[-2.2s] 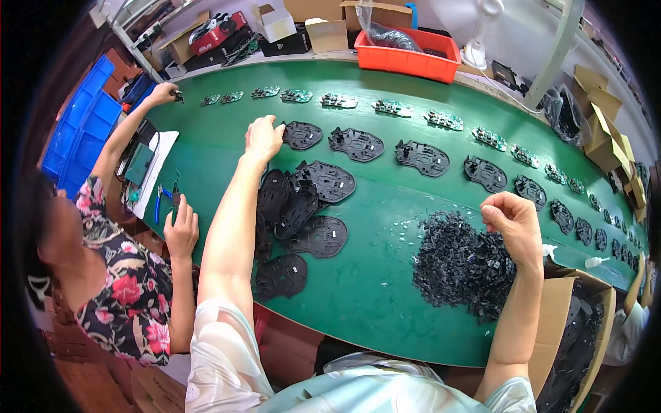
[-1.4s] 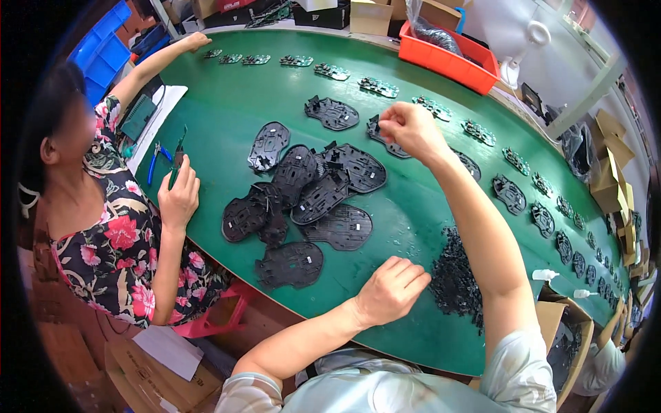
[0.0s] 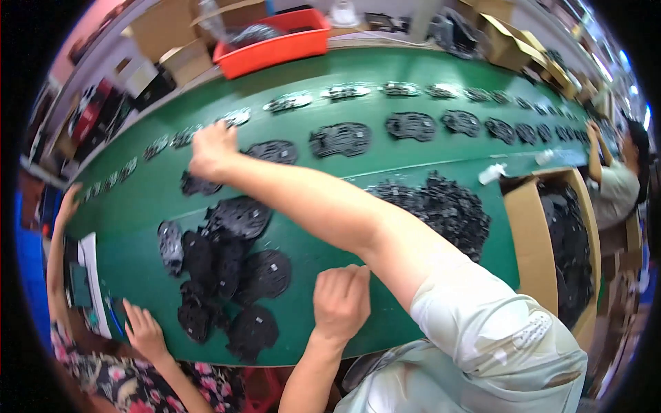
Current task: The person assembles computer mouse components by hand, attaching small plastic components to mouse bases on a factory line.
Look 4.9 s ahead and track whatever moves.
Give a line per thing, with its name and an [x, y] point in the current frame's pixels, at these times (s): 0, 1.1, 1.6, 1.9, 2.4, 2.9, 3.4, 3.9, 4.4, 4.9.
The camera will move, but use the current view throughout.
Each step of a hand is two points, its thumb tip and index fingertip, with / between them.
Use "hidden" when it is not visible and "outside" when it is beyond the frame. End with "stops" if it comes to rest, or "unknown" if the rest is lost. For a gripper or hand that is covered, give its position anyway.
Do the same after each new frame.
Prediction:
black plastic mouse base: [252, 332] [245, 323] [281, 317] [292, 325] [292, 326] [318, 265] [314, 222] stops
small black plastic component: hidden hidden hidden hidden hidden [435, 174] [427, 170] [424, 170] [424, 173] [420, 161]
left hand: [364, 276]/[365, 271] [252, 330]/[233, 324] [297, 329]/[281, 318] [310, 336]/[283, 329] [291, 347]/[266, 341] [298, 282]/[285, 271] [298, 233]/[287, 225] stops
right hand: [202, 161]/[205, 149] [426, 180]/[418, 175] [448, 175]/[444, 170] [446, 171]/[443, 163] [450, 168]/[451, 162] [429, 162]/[428, 164] [432, 174]/[419, 164] [430, 173]/[417, 166] [428, 169]/[418, 168] [423, 156]/[419, 158]

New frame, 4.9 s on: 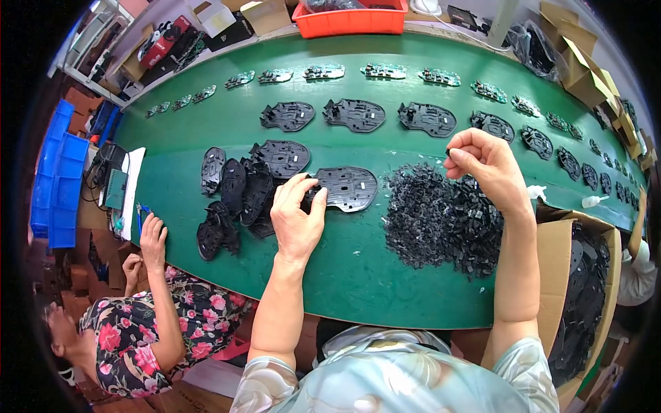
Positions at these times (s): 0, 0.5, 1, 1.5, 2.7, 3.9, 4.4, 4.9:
black plastic mouse base: [344, 189] [263, 109] [239, 124] [258, 119] stops
left hand: [322, 191]/[314, 180] [237, 108]/[232, 103] [225, 124]/[221, 122] [305, 142]/[298, 131] [370, 204]/[370, 195] [356, 194]/[357, 190] [314, 170]/[314, 164] [210, 169]/[206, 164]
right hand: [452, 148]/[449, 150] [458, 148]/[457, 145] [456, 151]/[458, 146] [442, 159]/[443, 154] [257, 105]/[263, 103] [284, 85]/[292, 83] [482, 165]/[484, 160] [473, 175]/[459, 165]

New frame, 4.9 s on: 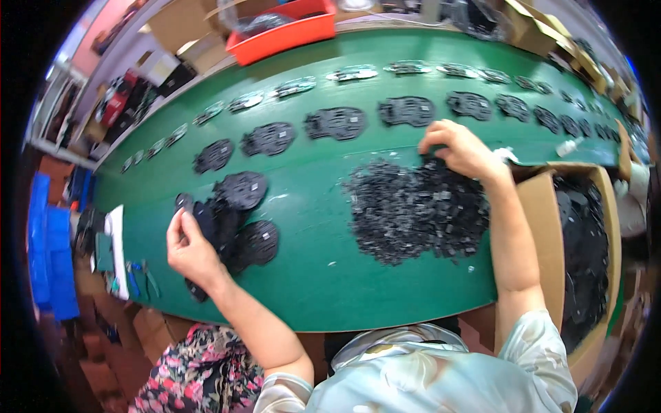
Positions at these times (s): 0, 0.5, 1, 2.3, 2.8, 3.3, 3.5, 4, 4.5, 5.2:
black plastic mouse base: [233, 218] [234, 212] [241, 211] [304, 217] [305, 218] [305, 221] [312, 221] [189, 159] [204, 163] [207, 158]
small black plastic component: hidden hidden [448, 143] [433, 143] [434, 140] [437, 134] [438, 136] [437, 133] [431, 142] [256, 137]
left hand: [184, 212]/[180, 207] [256, 214]/[220, 193] [255, 213]/[230, 192] [279, 200]/[267, 194] [284, 208]/[267, 199] [282, 208]/[272, 207] [285, 208]/[276, 208] [173, 154]/[169, 158] [190, 157]/[184, 160] [332, 191]/[325, 192]
right hand: [442, 156]/[426, 150] [447, 159]/[444, 151] [451, 138]/[451, 140] [435, 138]/[433, 140] [435, 136]/[434, 137] [439, 131]/[439, 131] [440, 134]/[441, 135] [442, 134]/[444, 130] [435, 142]/[438, 138] [259, 135]/[262, 132]

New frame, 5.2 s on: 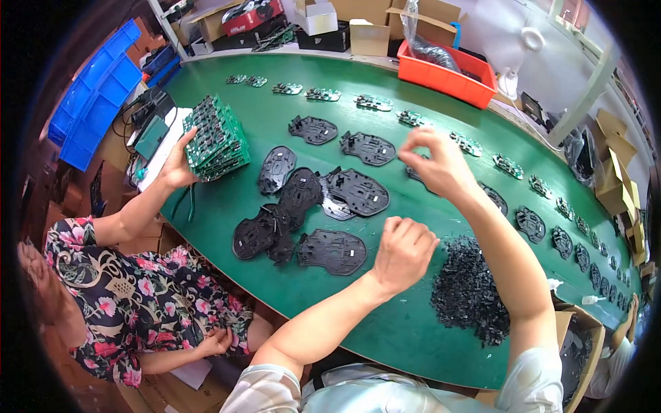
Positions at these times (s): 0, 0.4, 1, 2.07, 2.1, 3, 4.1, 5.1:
left hand: [432, 241]/[429, 240] [429, 252]/[429, 247] [434, 253]/[440, 237] [424, 245]/[422, 246] [422, 244]/[419, 245] [416, 237]/[412, 236] [417, 243]/[415, 241] [403, 224]/[399, 222]
right hand: [403, 156]/[405, 155] [330, 122]/[330, 125] [330, 119]/[335, 111] [385, 121]/[391, 119] [402, 127]/[407, 126] [500, 263]/[503, 248] [499, 270]/[500, 261] [515, 251]/[514, 244]

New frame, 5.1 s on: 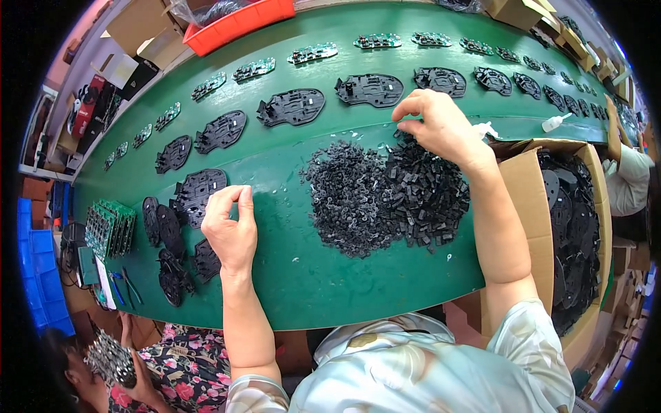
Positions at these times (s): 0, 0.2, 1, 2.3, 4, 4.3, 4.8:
black plastic mouse base: [202, 190] [202, 190] [202, 190] [214, 189] [246, 195] stops
small black plastic component: hidden [387, 133] [401, 130] [387, 133] hidden [377, 141] [379, 140]
left hand: [246, 189]/[242, 190] [240, 191]/[237, 192] [231, 185]/[227, 184] [193, 193]/[183, 189] [223, 196]/[215, 191] [224, 197]/[216, 191] unknown
right hand: [403, 124]/[398, 117] [393, 135]/[392, 127] [404, 128]/[408, 124] [393, 132]/[395, 126] unknown

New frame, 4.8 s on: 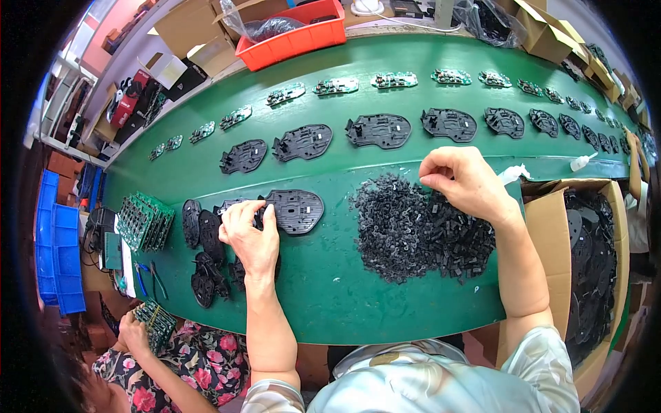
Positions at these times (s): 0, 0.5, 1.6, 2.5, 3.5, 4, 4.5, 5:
black plastic mouse base: [292, 210] [294, 209] [212, 171] [224, 164] stops
black plastic mouse base: [211, 233] [211, 233] [211, 233] [214, 222] [206, 215] [236, 203] [302, 211] [311, 213]

